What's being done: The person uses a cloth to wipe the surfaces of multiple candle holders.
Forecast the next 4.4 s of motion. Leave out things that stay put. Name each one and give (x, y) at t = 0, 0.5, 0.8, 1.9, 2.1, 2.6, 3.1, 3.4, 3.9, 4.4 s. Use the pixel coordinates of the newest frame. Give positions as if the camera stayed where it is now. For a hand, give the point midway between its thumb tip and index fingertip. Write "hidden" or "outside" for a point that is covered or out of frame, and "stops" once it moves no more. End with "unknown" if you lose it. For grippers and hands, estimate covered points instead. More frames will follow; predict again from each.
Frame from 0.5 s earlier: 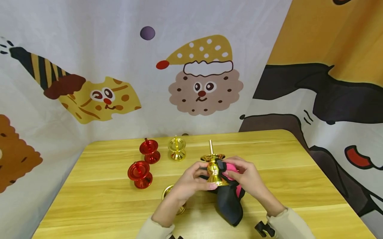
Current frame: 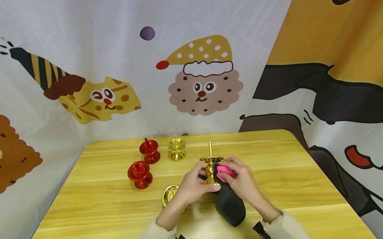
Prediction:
gold candle holder: (211, 171) (211, 170) (213, 168) (210, 171) (211, 169) (213, 174) (205, 174) (175, 172) (143, 189) (133, 206)
gray and pink cloth: (229, 194) (230, 194) (230, 192) (228, 195) (229, 194) (227, 195) (225, 195) (224, 188) stops
left hand: (217, 177) (216, 176) (214, 172) (215, 174) (209, 172) (208, 165) (194, 161) (165, 163) (131, 182) (122, 201)
right hand: (219, 170) (220, 168) (222, 167) (219, 170) (221, 170) (225, 172) (221, 173) (230, 167) (238, 163) (239, 164)

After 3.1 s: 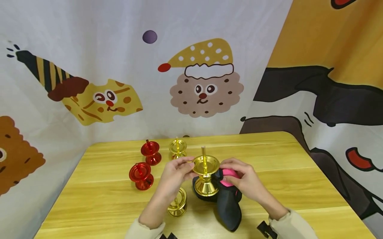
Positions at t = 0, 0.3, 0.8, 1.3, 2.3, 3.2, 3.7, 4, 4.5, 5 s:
gold candle holder: (206, 175) (177, 172) (144, 189) (135, 207) stops
red candle holder: (142, 176) (142, 176) (142, 176) (142, 176) (142, 176) (142, 176) (138, 177) (132, 173) (131, 161) (156, 170)
gray and pink cloth: (226, 196) (225, 189) (227, 187) (227, 189) (226, 189) stops
left hand: (195, 162) (166, 164) (132, 183) (123, 202) (115, 197) (128, 173) (128, 175) (124, 171) (121, 157) (145, 163)
right hand: (222, 174) (230, 168) (238, 164) (240, 166) (239, 167) (237, 169) stops

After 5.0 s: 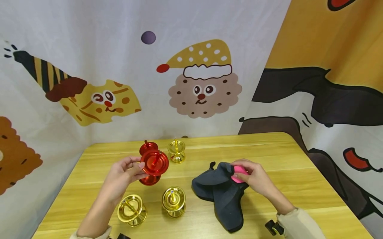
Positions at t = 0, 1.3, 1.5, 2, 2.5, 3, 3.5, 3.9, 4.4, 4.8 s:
red candle holder: (153, 167) (205, 177) (206, 178) (208, 179) (208, 178) (209, 181) (211, 181) (211, 183) (214, 180) (213, 176)
gray and pink cloth: (223, 191) (227, 196) (227, 197) (228, 198) (227, 198) (228, 199) (230, 200) (231, 201) (236, 197) (234, 191)
left hand: (144, 163) (202, 174) (203, 174) (206, 174) (206, 174) (209, 175) (211, 173) (211, 173) (210, 175) (209, 171)
right hand: (232, 170) (219, 170) (219, 171) (216, 175) (216, 175) (214, 178) (216, 180) (219, 179) (227, 169) (226, 161)

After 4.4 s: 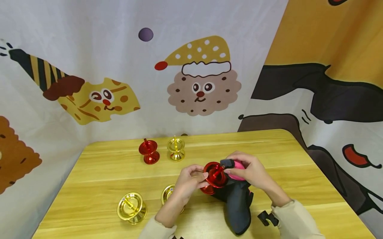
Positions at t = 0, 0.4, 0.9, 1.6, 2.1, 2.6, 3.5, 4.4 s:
red candle holder: (213, 178) (212, 174) (209, 175) (211, 179) (211, 179) (210, 171) (215, 176) (216, 180)
gray and pink cloth: (235, 195) (233, 189) (232, 192) (233, 194) (234, 195) (235, 184) (232, 196) (234, 196)
right hand: (226, 167) (225, 159) (218, 170) (215, 176) (217, 175) (231, 157) (223, 172) (224, 173)

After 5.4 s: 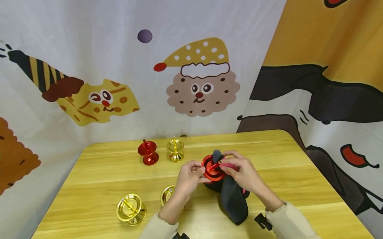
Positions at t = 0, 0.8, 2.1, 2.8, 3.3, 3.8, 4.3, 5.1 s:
red candle holder: (213, 169) (209, 166) (215, 181) (202, 162) (210, 167) (210, 163) (209, 162) (212, 157)
gray and pink cloth: (231, 189) (229, 189) (233, 193) (230, 186) (230, 190) (229, 187) (226, 186) (224, 183)
left hand: (207, 168) (203, 167) (209, 174) (197, 157) (204, 161) (211, 168) (210, 165) (211, 161)
right hand: (221, 168) (219, 169) (224, 173) (229, 165) (225, 168) (225, 161) (222, 161) (222, 157)

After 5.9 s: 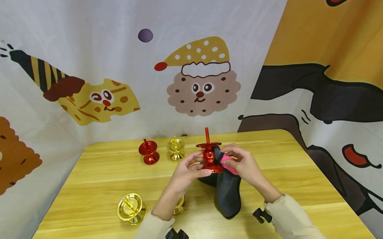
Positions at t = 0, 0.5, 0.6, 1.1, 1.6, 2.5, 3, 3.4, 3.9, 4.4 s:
red candle holder: (209, 157) (204, 159) (205, 159) (208, 158) (210, 158) (209, 160) (205, 163) (210, 165) (212, 171) (205, 171)
gray and pink cloth: (227, 183) (227, 186) (227, 185) (223, 182) (224, 183) (221, 187) (225, 186) (225, 189) (225, 192) (224, 193)
left hand: (208, 161) (209, 162) (209, 162) (212, 161) (208, 163) (209, 164) (210, 165) (207, 165) (201, 158) (194, 160)
right hand: (222, 158) (212, 162) (214, 161) (221, 160) (223, 159) (222, 162) (218, 165) (222, 165) (223, 168) (220, 170)

